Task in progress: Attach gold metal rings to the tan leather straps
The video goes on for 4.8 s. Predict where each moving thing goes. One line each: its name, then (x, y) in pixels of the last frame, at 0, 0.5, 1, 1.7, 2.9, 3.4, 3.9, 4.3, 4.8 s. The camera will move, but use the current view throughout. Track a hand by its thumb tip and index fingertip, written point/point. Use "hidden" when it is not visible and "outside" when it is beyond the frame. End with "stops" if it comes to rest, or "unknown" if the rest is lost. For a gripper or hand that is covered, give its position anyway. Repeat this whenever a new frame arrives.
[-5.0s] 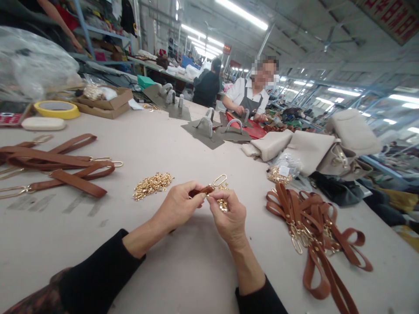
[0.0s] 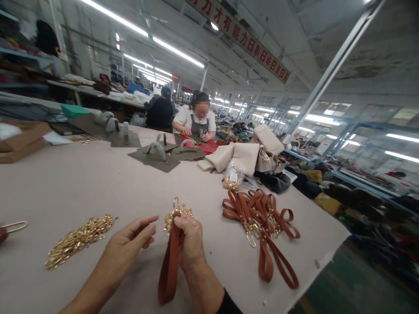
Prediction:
tan leather strap with gold ring: hidden outside outside hidden (104, 261) (129, 244) (131, 245) (132, 245) (130, 242)
left hand: (154, 225)/(154, 218) (117, 206)/(121, 199) outside outside (139, 228)/(149, 220) (147, 242)/(157, 224) (145, 247)/(158, 232) (141, 250)/(157, 234) (143, 241)/(154, 227)
right hand: (173, 220)/(175, 228) (223, 196)/(219, 197) (111, 269)/(116, 268) (144, 263)/(136, 268) (154, 239)/(159, 234) (153, 238)/(159, 234) (151, 240)/(154, 239) (151, 241)/(155, 238) (155, 233)/(163, 229)

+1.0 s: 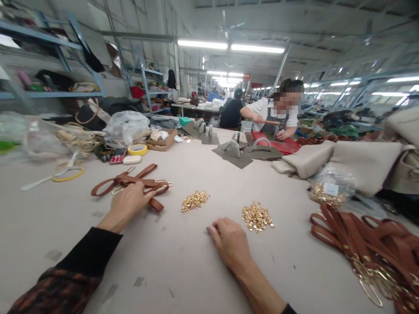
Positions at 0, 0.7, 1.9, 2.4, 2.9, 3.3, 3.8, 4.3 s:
tan leather strap with gold ring: (151, 201) (110, 209) (221, 218) (232, 214) (233, 215) (234, 216) (232, 213) (212, 227)
left hand: (156, 192)/(146, 192) (129, 198)/(126, 185) (234, 206)/(238, 203) (239, 219)/(245, 209) (237, 223)/(246, 215) (234, 223)/(246, 217) (236, 217)/(243, 210) (224, 204)/(231, 212)
right hand: (211, 227)/(214, 228) (230, 235)/(225, 236) (245, 219)/(249, 217) (243, 219)/(248, 218) (242, 220)/(244, 219) (241, 220)/(245, 219) (244, 215)/(250, 215) (252, 224)/(242, 216)

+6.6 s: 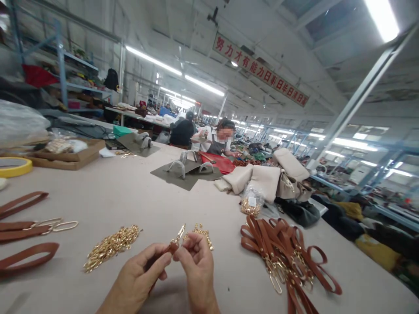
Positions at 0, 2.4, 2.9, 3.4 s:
tan leather strap with gold ring: (16, 262) (25, 311) (108, 293) (115, 288)
left hand: (173, 254)/(174, 254) (99, 247)/(99, 231) (155, 254)/(158, 247) (155, 262)/(164, 259)
right hand: (176, 252)/(183, 240) (119, 268)/(120, 251) (160, 253)/(162, 251) (152, 262)/(155, 259)

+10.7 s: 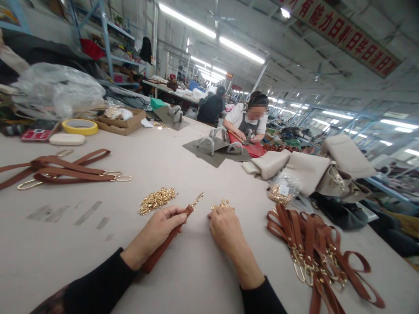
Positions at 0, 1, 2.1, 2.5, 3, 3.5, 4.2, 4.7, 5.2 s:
tan leather strap with gold ring: (168, 239) (168, 242) (169, 251) (183, 233) (194, 218) (183, 234) (189, 237) (214, 219) hidden
left hand: (190, 215)/(188, 221) (189, 219)/(186, 225) (193, 222)/(196, 224) (195, 225)/(196, 227) unknown
right hand: (214, 218)/(210, 221) (205, 231)/(200, 234) (195, 223)/(191, 222) (193, 223)/(199, 219) (187, 226)/(186, 221) (191, 221)/(183, 217) (197, 217)/(195, 226) (230, 199)/(225, 207) (290, 204)/(282, 203)

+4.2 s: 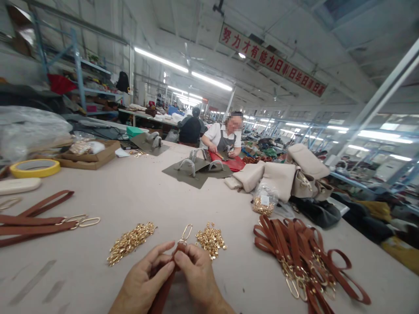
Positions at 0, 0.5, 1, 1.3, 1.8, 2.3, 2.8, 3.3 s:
tan leather strap with gold ring: (167, 281) (194, 250) hidden hidden hidden hidden hidden hidden
tan leather strap with gold ring: (36, 229) (36, 229) (36, 229) (36, 229) (4, 246) (16, 267) (98, 273) (95, 273)
right hand: (175, 253)/(174, 265) (209, 224)/(206, 233) (266, 215)/(261, 216) (189, 250)/(189, 245) (160, 283)/(154, 280) (90, 304)/(99, 275) (150, 239)/(153, 238) (144, 247)/(145, 244)

